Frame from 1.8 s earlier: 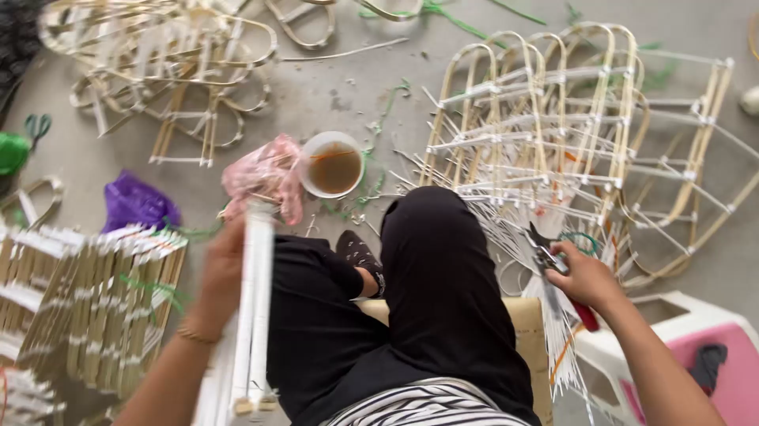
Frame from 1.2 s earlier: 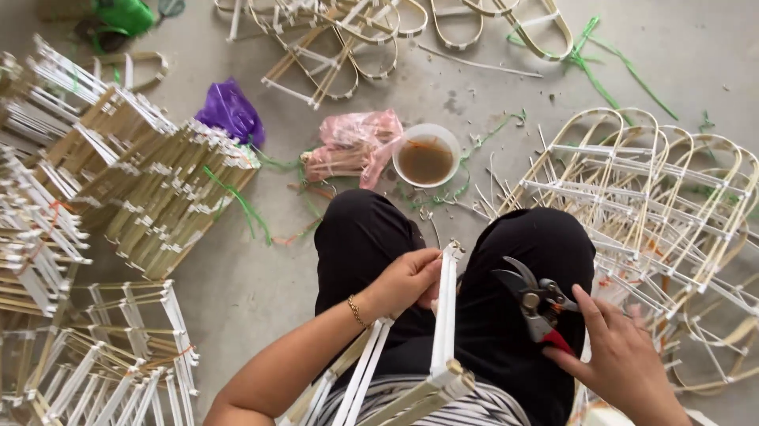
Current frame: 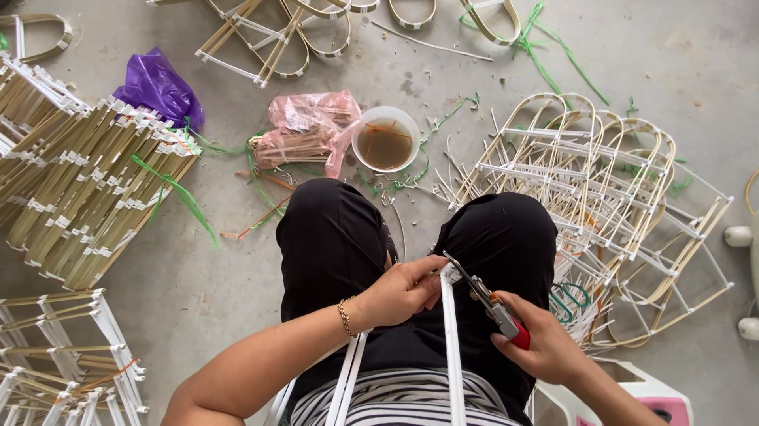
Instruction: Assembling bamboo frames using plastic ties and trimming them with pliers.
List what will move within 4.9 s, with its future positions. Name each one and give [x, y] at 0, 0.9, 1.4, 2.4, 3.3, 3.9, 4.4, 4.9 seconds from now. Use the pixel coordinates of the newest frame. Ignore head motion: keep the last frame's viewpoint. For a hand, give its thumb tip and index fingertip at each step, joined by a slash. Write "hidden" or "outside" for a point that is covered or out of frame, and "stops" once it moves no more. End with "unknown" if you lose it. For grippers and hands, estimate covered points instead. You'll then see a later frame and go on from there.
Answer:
red-handled pliers: [493, 306] [534, 328] hidden hidden hidden hidden hidden hidden
U-shaped bamboo frame with white crossbars: [409, 355] [443, 121] [493, 139] [588, 126] [456, 148] outside outside hidden
pair of U-shaped bamboo frames with white crossbars: [563, 175] [563, 175] [563, 175] [563, 175] [563, 175] [563, 175] [551, 179] [475, 143]
left hand: [440, 282]/[456, 267] outside outside [418, 252]/[407, 194] [384, 221]/[386, 199] [390, 239]/[389, 229] [386, 238]/[381, 224] [385, 124]/[392, 78]
right hand: [496, 338]/[493, 294] [536, 308]/[551, 298] [500, 219]/[500, 195] [567, 206]/[568, 177] [539, 190]/[553, 160] [588, 218]/[592, 214] [538, 212]/[548, 213] [575, 179]/[575, 158]

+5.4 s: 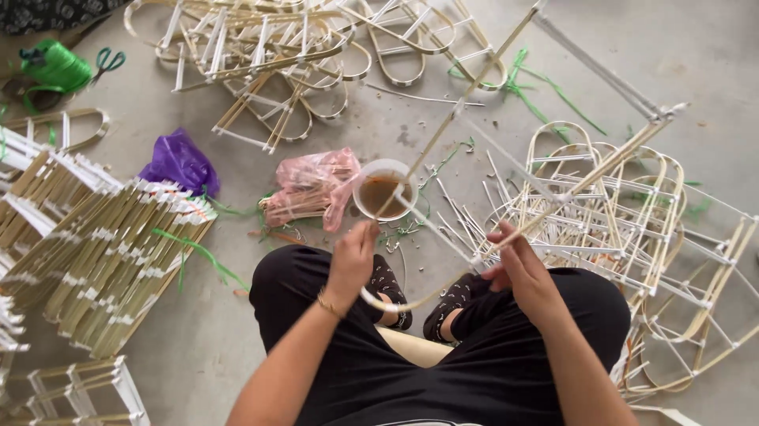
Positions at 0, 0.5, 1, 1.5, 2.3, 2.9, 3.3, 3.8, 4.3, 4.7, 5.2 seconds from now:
pair of U-shaped bamboo frames with white crossbars: [504, 166] [458, 218] [436, 237] [459, 245] [519, 270] [464, 303] [463, 307] [429, 267] [479, 261] [426, 252] [371, 270]
dark grey cloth glove with red trim: outside outside outside outside outside outside outside outside [679, 390] [516, 273] [466, 219]
left hand: [375, 226]/[375, 234] [398, 221]/[388, 200] [388, 223]/[396, 222] [394, 235]/[396, 236] [431, 328]/[429, 299] [467, 284]/[473, 299] [454, 289]/[450, 309] [422, 319]/[430, 322] [437, 286]/[449, 282] [422, 287]/[430, 291] [405, 265]/[413, 277]
right hand: [503, 248]/[495, 230] [495, 275]/[487, 248] [467, 323]/[480, 279] [541, 273]/[562, 218] [599, 265]/[587, 243] [521, 255]/[526, 235] [524, 259]/[547, 237] [569, 276]/[599, 248] [696, 382]/[695, 375] [462, 238]/[455, 230] [465, 218]/[452, 207]

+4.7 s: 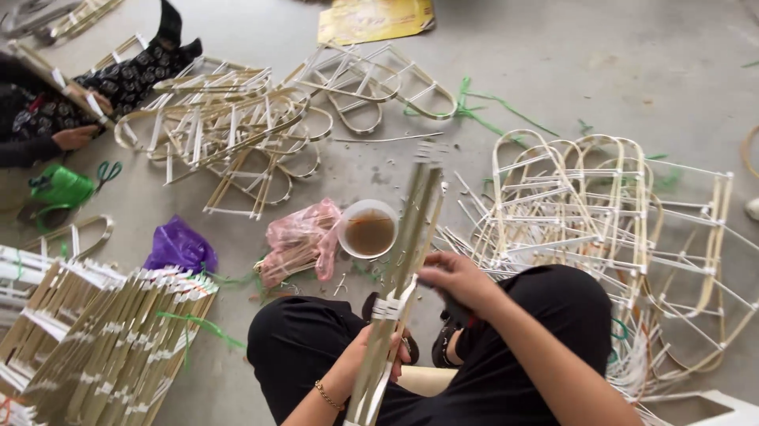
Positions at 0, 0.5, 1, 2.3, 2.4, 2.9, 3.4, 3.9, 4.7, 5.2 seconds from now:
pair of U-shaped bamboo frames with white crossbars: [395, 296] [344, 325] [382, 340] [378, 334] [379, 336] [392, 341] [390, 233] [421, 254] [422, 250] [413, 238]
dark grey cloth glove with red trim: [457, 303] [414, 265] [427, 255] [402, 304] [416, 271] [391, 286] [398, 304] [399, 295] [402, 299] [404, 301]
left hand: [395, 333]/[406, 334] [374, 314]/[387, 324] [387, 332]/[394, 345] [386, 331]/[387, 335] [386, 333]/[389, 340] [380, 323]/[391, 328] [383, 332]/[389, 338] [381, 336]/[392, 337] [387, 342]/[396, 341] [382, 336]/[391, 329]
right hand: [422, 275]/[417, 268] [423, 254]/[411, 247] [410, 255]/[412, 258] [394, 285]/[392, 281] [409, 261]/[405, 278] [389, 286]/[389, 284] [400, 284]/[399, 283] [403, 291]/[402, 298] [399, 272]/[400, 287] [401, 289]/[405, 269]

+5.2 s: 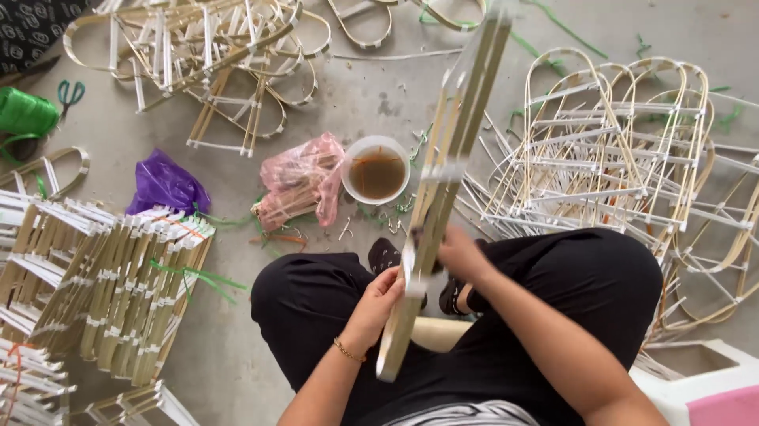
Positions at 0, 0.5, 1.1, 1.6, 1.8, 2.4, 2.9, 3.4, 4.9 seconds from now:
pair of U-shaped bamboo frames with white crossbars: [441, 172] [499, 127] [512, 146] [464, 133] [462, 148] [387, 130] [445, 108] [465, 117] [466, 114]
dark grey cloth glove with red trim: [429, 246] [410, 275] [408, 269] [428, 233] [438, 234] [416, 238] [420, 245] [424, 252] [398, 258]
left hand: [403, 279]/[412, 271] [398, 284]/[409, 266] [380, 267]/[399, 257] [383, 269]/[404, 262] [383, 268]/[406, 261] [393, 277]/[403, 271] [396, 275]/[405, 262] [366, 267]/[345, 243] [396, 280]/[401, 254]
right hand: [424, 229]/[429, 206] [408, 258]/[415, 260] [399, 259]/[406, 250] [417, 226]/[415, 224] [426, 226]/[425, 223] [398, 255]/[412, 238] [401, 249]/[402, 230] [414, 248]/[408, 240] [392, 241]/[395, 237]

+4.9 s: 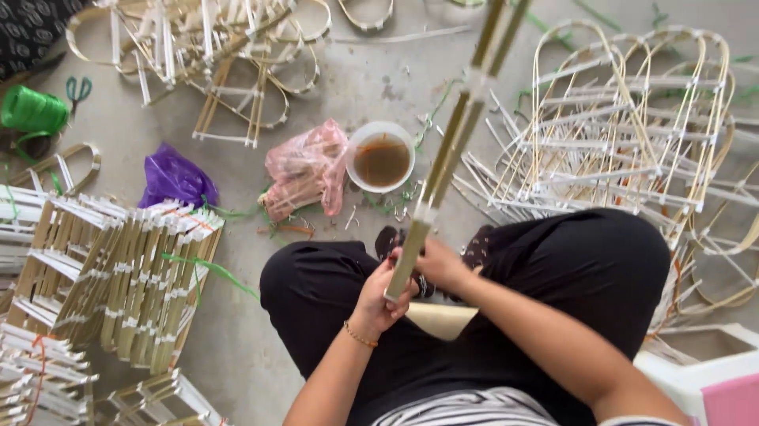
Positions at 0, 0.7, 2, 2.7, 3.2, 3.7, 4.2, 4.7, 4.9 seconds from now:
pair of U-shaped bamboo frames with white crossbars: [472, 101] [446, 76] [502, 153] [349, 150] [287, 291] [414, 344] [401, 350] [351, 352] [330, 325]
dark grey cloth glove with red trim: [406, 251] [438, 213] [407, 234] [454, 199] [423, 224] [429, 209] [400, 236] [411, 228] [422, 221]
left hand: [405, 273]/[409, 247] [413, 253]/[420, 252] [406, 267]/[412, 251] [404, 261]/[408, 253] [404, 265]/[414, 252] [408, 265]/[412, 244] [406, 257]/[412, 241] [404, 263]/[402, 256] [402, 264]/[403, 261]
right hand: [399, 234]/[402, 230] [432, 208]/[436, 201] [429, 221]/[416, 223] [439, 188]/[439, 199] [412, 224]/[420, 222] [408, 235]/[420, 218] [399, 240]/[411, 225] [398, 240]/[403, 228] [410, 221]/[419, 222]

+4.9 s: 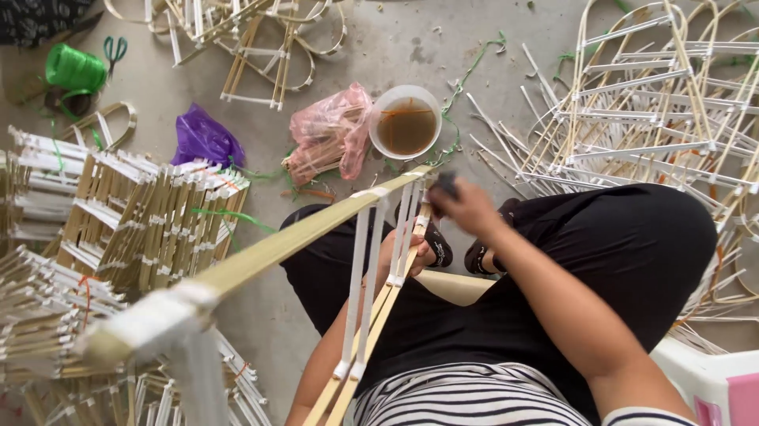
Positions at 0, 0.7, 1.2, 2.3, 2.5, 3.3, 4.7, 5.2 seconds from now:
pair of U-shaped bamboo frames with white crossbars: [344, 290] [307, 244] [353, 92] [419, 127] [426, 100] [531, 208] hidden hidden
dark grey cloth glove with red trim: [444, 192] [432, 228] [465, 176] [427, 204] [452, 185] [549, 165] outside hidden
left hand: [419, 235]/[421, 232] [421, 207]/[421, 176] [390, 209]/[403, 218] [413, 233]/[420, 251] [396, 211]/[402, 224] [400, 274]/[409, 287] [337, 200]/[327, 183] [326, 234]/[310, 214]
right hand: [431, 191]/[441, 193] [418, 238]/[420, 238] [458, 174]/[448, 148] [411, 207]/[416, 206] [437, 197]/[437, 188] [547, 157]/[536, 146] outside [659, 139]/[674, 133]

